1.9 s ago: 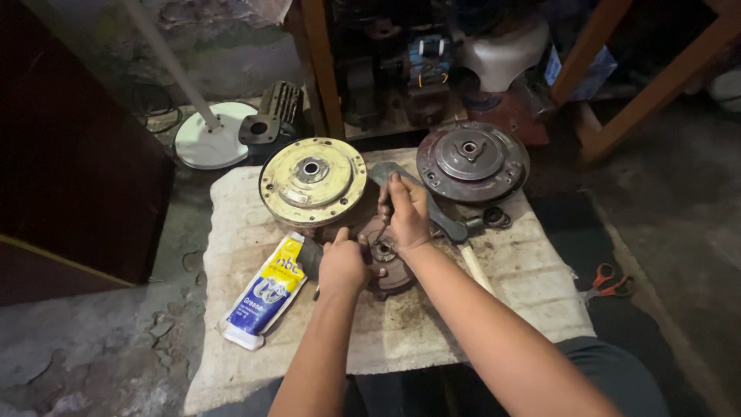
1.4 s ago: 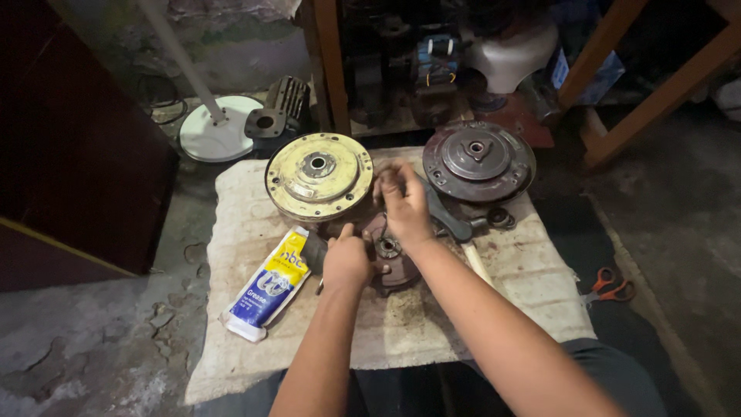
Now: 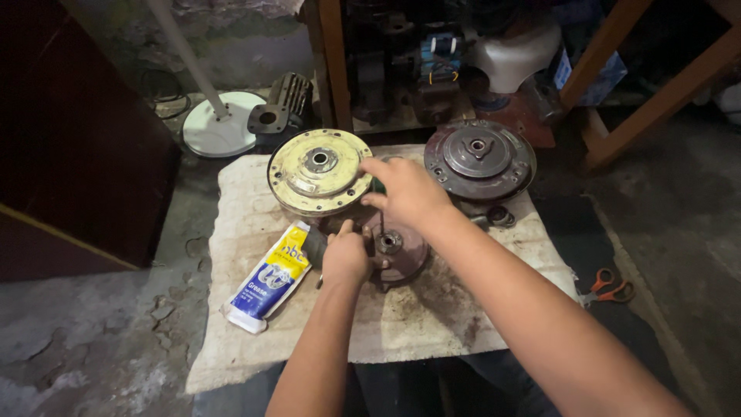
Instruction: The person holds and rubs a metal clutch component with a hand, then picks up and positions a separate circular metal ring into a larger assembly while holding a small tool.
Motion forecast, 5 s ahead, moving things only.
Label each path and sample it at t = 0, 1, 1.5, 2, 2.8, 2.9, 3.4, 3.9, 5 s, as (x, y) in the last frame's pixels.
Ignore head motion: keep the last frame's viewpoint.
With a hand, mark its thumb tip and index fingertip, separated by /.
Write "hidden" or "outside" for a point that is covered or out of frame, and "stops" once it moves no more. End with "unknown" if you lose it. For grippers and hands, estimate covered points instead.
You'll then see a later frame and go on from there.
left hand: (384, 266)/(369, 235) (393, 269)/(366, 225) (379, 279)/(373, 234) (379, 281)/(374, 241) (359, 301)/(373, 254) (359, 303)/(374, 252) (369, 311)/(372, 249) (372, 318)/(374, 250) (370, 309)/(373, 251)
right hand: (366, 203)/(366, 169) (381, 186)/(373, 178) (377, 191)/(368, 185) (378, 201)/(373, 189) (380, 205)/(375, 184) (384, 215)/(379, 197) (384, 213)/(378, 193) (389, 213)/(381, 189) (370, 189)/(368, 156)

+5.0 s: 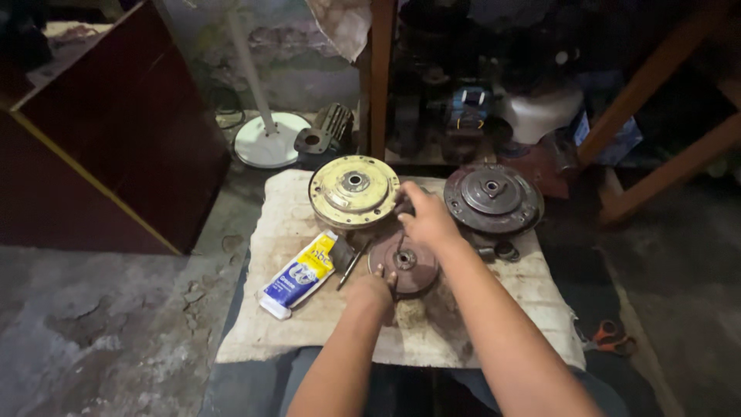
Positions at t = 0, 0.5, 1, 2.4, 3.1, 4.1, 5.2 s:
left hand: (385, 323)/(394, 272) (385, 321)/(394, 278) (389, 310)/(391, 278) (387, 319)/(382, 307) (394, 318)/(393, 272) (389, 323)/(396, 275) (388, 284)/(386, 285)
right hand: (401, 218)/(403, 191) (411, 224)/(414, 199) (399, 221)/(404, 198) (398, 217)/(403, 194) (388, 208)/(392, 192) (400, 185)/(392, 194) (416, 182)/(407, 201)

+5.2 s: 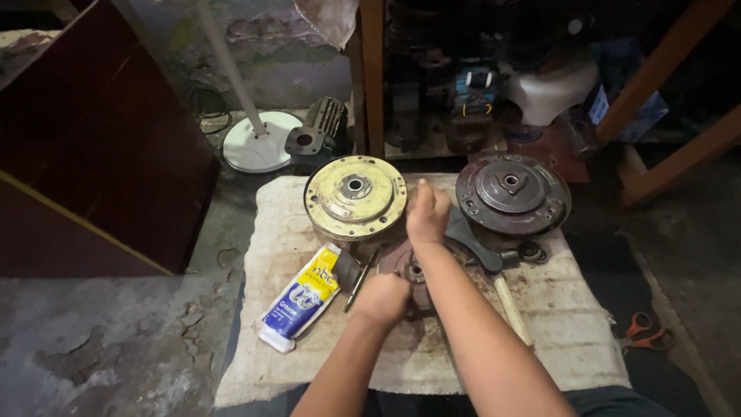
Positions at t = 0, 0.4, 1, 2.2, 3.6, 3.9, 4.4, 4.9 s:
green-handled screwdriver: hidden hidden (574, 264) (550, 276) stops
long grey abrasive stone: (461, 229) (461, 229) (461, 229) (458, 225) (458, 273) (469, 271) (457, 282) (454, 279)
left hand: (400, 300)/(399, 300) (403, 293)/(403, 295) (407, 295)/(408, 295) (402, 285)/(402, 284) (392, 290)/(382, 250) (398, 303)/(375, 251) (403, 323)/(376, 253) (397, 311)/(380, 264)
right hand: (424, 183)/(416, 205) (468, 186)/(453, 198) (637, 251)/(626, 252) (459, 241)/(472, 212) (414, 281)/(416, 245) (422, 278)/(427, 244) (416, 293)/(415, 254) (413, 277)/(420, 242)

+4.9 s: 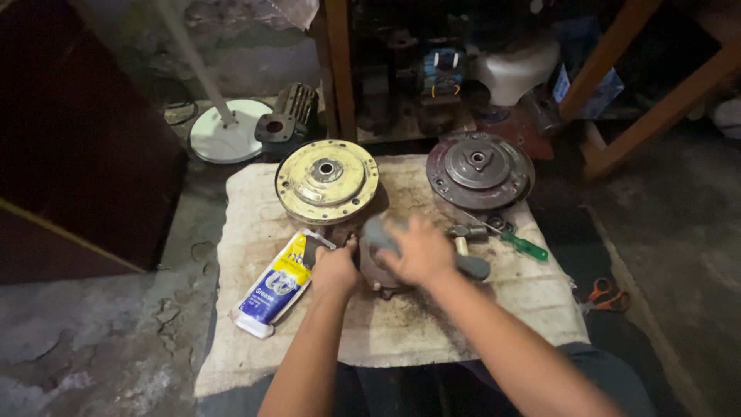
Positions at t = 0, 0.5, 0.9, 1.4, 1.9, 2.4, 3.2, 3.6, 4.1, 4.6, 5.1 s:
long grey abrasive stone: (425, 249) (438, 246) (423, 250) (437, 243) (441, 245) (424, 246) (411, 256) (434, 243) (433, 243) (426, 247) (424, 242)
left hand: (374, 286)/(356, 243) (377, 289)/(351, 239) (380, 290)/(353, 237) (379, 289)/(343, 234) (377, 290)/(345, 237) (377, 287)/(344, 234) (378, 287)/(333, 234) stops
right hand: (387, 252)/(392, 218) (390, 262)/(388, 225) (382, 247)/(389, 212) (391, 246)/(398, 212) (396, 249)/(401, 217) (380, 249)/(386, 213) (379, 264)/(376, 228) (389, 260)/(391, 229) (387, 247)/(394, 214) (382, 248)/(389, 211) (381, 246)/(384, 206)

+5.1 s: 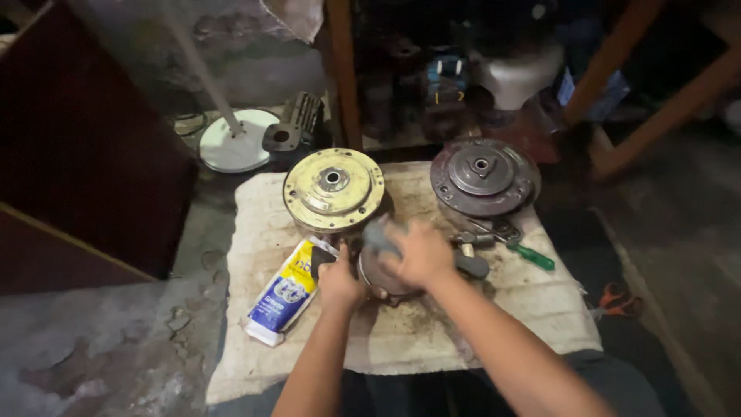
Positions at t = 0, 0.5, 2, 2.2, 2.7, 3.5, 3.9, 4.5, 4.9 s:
long grey abrasive stone: (425, 251) (432, 253) (430, 260) (428, 256) (420, 258) (412, 266) (416, 269) (443, 251) (422, 267)
left hand: (381, 294)/(337, 245) (378, 300)/(354, 251) (369, 292)/(355, 250) (364, 300)/(356, 255) (342, 282)/(329, 244) (341, 281)/(332, 245) (349, 276)/(328, 237) (347, 280)/(331, 245) (347, 270)/(332, 237)
right hand: (382, 256)/(385, 216) (390, 261)/(393, 224) (388, 274)/(388, 238) (383, 269)/(384, 233) (380, 268)/(380, 231) (377, 276)/(374, 243) (382, 267)/(377, 235) (398, 268)/(398, 237) (382, 286)/(375, 248)

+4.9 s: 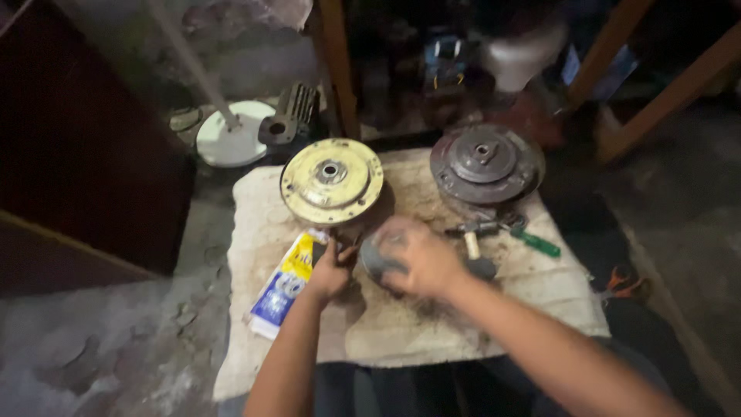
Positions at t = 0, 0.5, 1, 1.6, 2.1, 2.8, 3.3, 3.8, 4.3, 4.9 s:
long grey abrasive stone: (426, 262) (429, 257) (421, 267) (436, 244) (435, 266) (430, 246) (465, 211) (459, 243) (452, 252) (453, 245)
left hand: (352, 266)/(336, 234) (354, 284)/(335, 241) (351, 280)/(335, 240) (354, 285)/(338, 243) (351, 285)/(337, 242) (349, 283)/(335, 241) (373, 293)/(346, 246) (366, 290)/(344, 245) stops
right hand: (386, 282)/(378, 244) (383, 275)/(377, 238) (385, 286)/(376, 249) (388, 256)/(389, 223) (394, 280)/(388, 241) (386, 258)/(387, 223) (446, 213)/(462, 178) (412, 252)/(420, 206) (388, 261)/(395, 221) (391, 253)/(399, 215)

